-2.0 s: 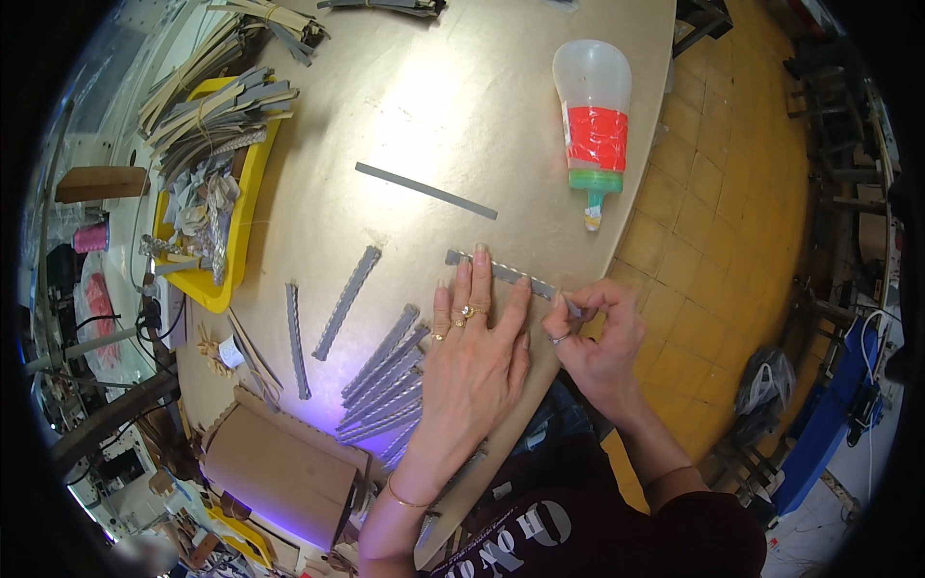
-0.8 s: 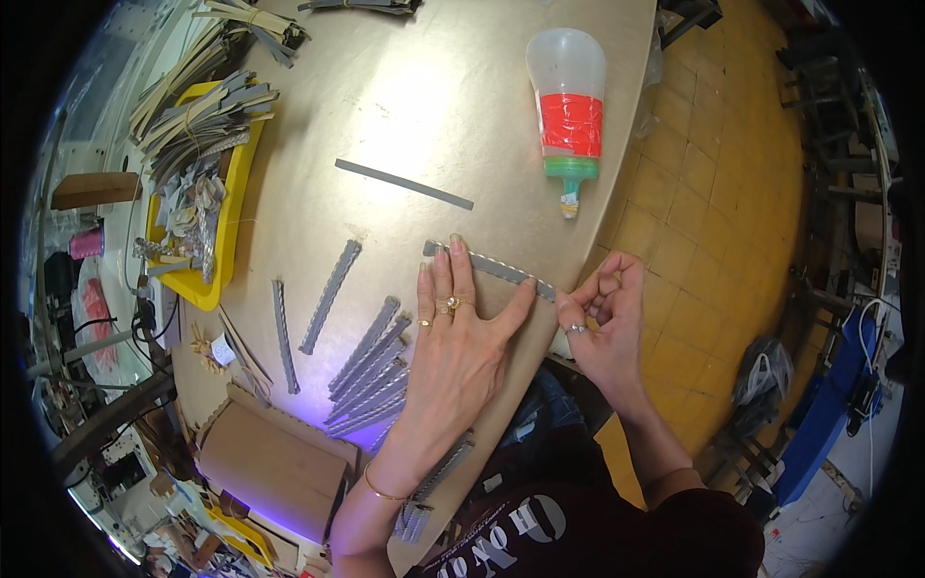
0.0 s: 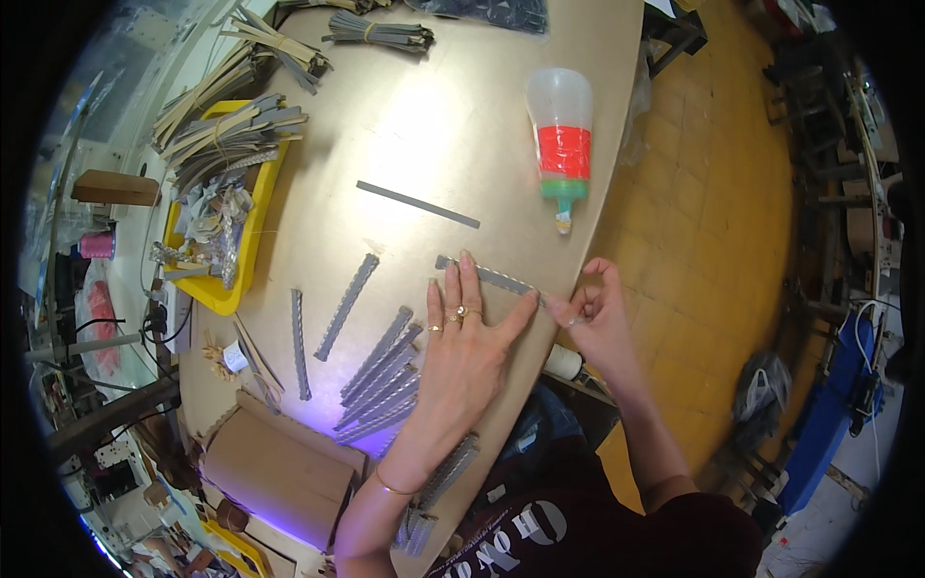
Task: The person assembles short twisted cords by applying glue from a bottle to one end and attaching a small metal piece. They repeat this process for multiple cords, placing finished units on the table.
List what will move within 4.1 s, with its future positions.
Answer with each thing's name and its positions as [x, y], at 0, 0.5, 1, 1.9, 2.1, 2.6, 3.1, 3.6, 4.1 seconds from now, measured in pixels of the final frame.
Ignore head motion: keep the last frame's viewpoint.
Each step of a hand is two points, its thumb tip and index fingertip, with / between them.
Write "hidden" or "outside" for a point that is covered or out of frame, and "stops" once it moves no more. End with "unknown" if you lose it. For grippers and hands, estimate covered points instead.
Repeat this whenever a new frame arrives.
glue bottle with red label and green cap: [562, 143] [562, 143] [561, 133] [609, 204] [612, 184] [564, 188] [566, 192] [485, 235] [509, 222]
grey strip with twisted silver cord: [496, 277] [495, 277] [456, 275] [474, 263] [473, 256] [473, 256] [474, 256] [429, 292] [438, 283]
left hand: [498, 334]/[528, 291] [461, 296]/[438, 243] [507, 305]/[473, 253] [543, 302]/[482, 248] [530, 309]/[464, 256] unknown
right hand: [555, 295]/[584, 273] [553, 283]/[595, 255] [550, 146]/[571, 115] [620, 188]/[598, 159] [567, 176]/[618, 144] [517, 187]/[577, 152] [508, 189]/[590, 147] [442, 237]/[496, 191] [466, 220]/[529, 174]

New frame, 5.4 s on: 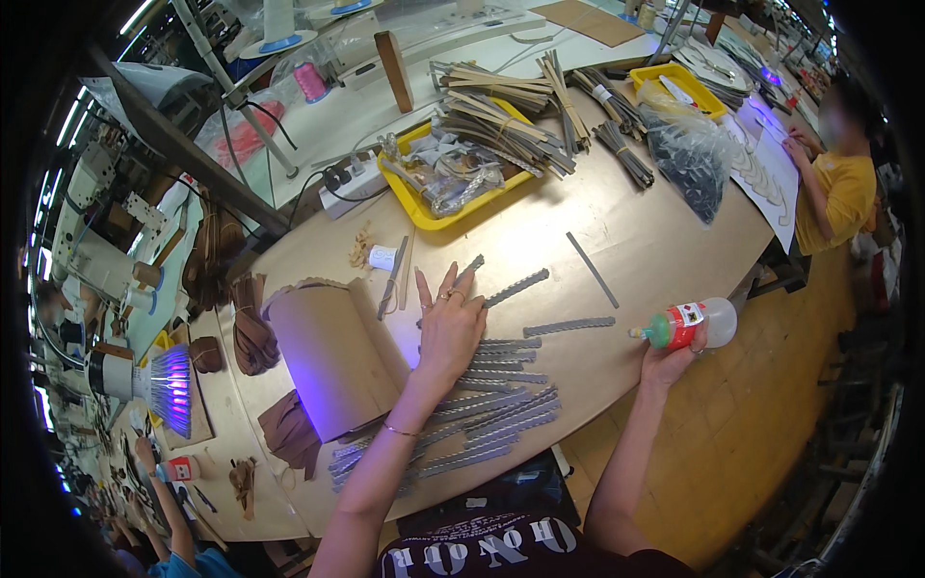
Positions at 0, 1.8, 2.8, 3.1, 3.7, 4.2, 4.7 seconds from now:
glue bottle with red label and green cap: [689, 324] [687, 277] stops
left hand: [483, 312]/[480, 307] [539, 372]/[508, 326] [523, 361]/[494, 324] [527, 360]/[495, 332] [525, 359]/[491, 312] [530, 353]/[497, 310] [530, 350]/[515, 308]
right hand: [707, 322]/[697, 304] [555, 296]/[566, 296] [527, 312]/[541, 292] [507, 293]/[526, 284] [534, 294]/[553, 290] stops

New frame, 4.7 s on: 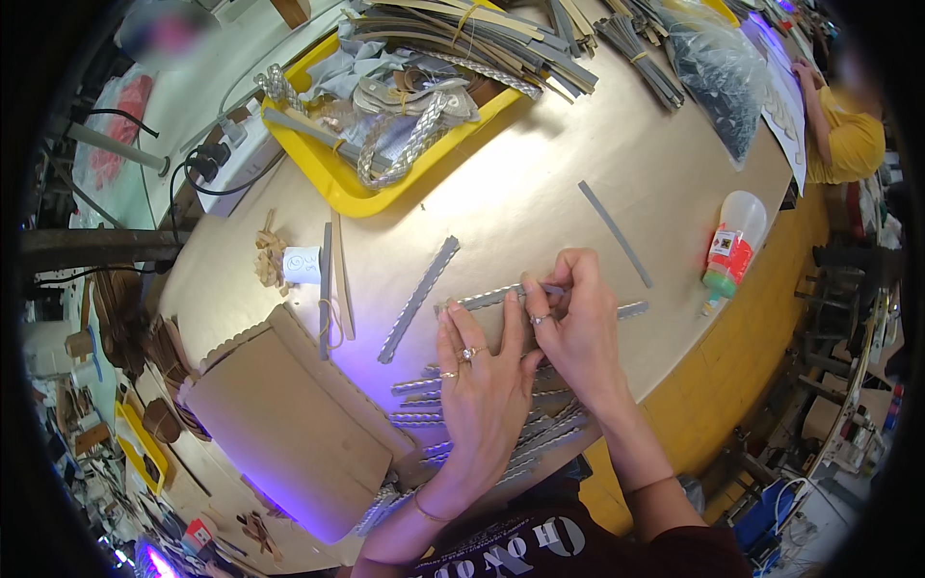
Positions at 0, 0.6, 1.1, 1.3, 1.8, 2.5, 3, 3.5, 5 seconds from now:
glue bottle with red label and green cap: [733, 247] [733, 247] [733, 247] [733, 247] [733, 247] [733, 247] [733, 247] [733, 247] [606, 262]
left hand: [536, 349]/[509, 295] [551, 350]/[511, 293] [553, 348]/[525, 288] [554, 348]/[526, 288] [555, 350]/[526, 290] [552, 347]/[520, 286] [500, 353]/[433, 303] [558, 342]/[511, 280] [555, 357]/[512, 290]
right hand: [531, 281]/[553, 271] [563, 280]/[590, 264] [561, 280]/[588, 258] [569, 278]/[600, 234] [572, 279]/[597, 259] [587, 314]/[562, 275] [588, 316]/[566, 268] [680, 256]/[725, 230] [537, 267]/[565, 245]

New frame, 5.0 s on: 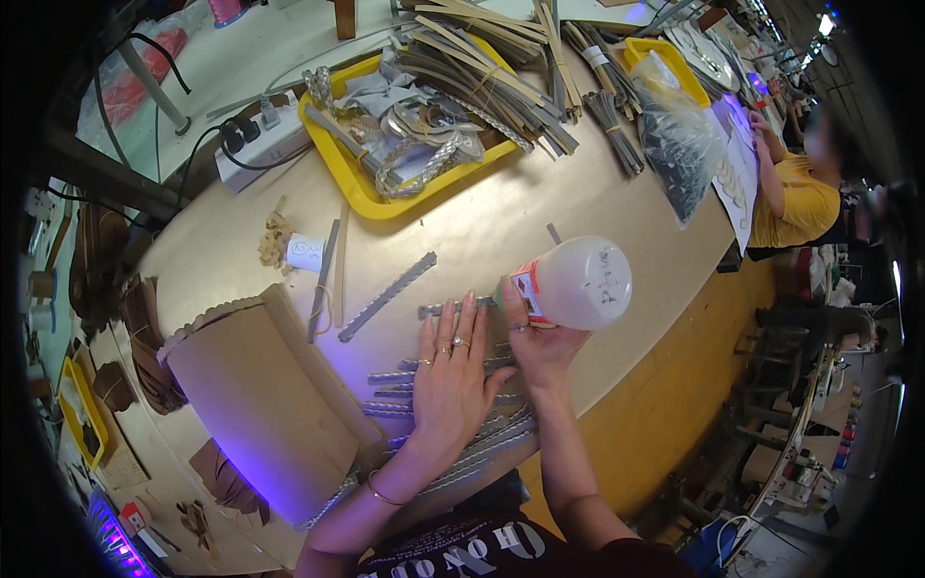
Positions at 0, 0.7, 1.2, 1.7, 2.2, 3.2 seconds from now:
glue bottle with red label and green cap: [564, 288] [590, 282] [543, 277] [516, 280] [490, 271] [614, 241]
grey strip with twisted silver cord: [481, 305] [483, 301] [454, 306] [442, 305] [450, 301] [467, 293]
left hand: [511, 369]/[480, 307] [511, 369]/[481, 307] [461, 363]/[426, 307] [462, 356]/[424, 303] [457, 354]/[422, 303] [412, 383]/[393, 337]
right hand: [509, 285]/[533, 271] [538, 273]/[562, 265] [483, 281]/[520, 260] [453, 289]/[484, 265] [443, 282]/[506, 258] [588, 266]/[624, 248]

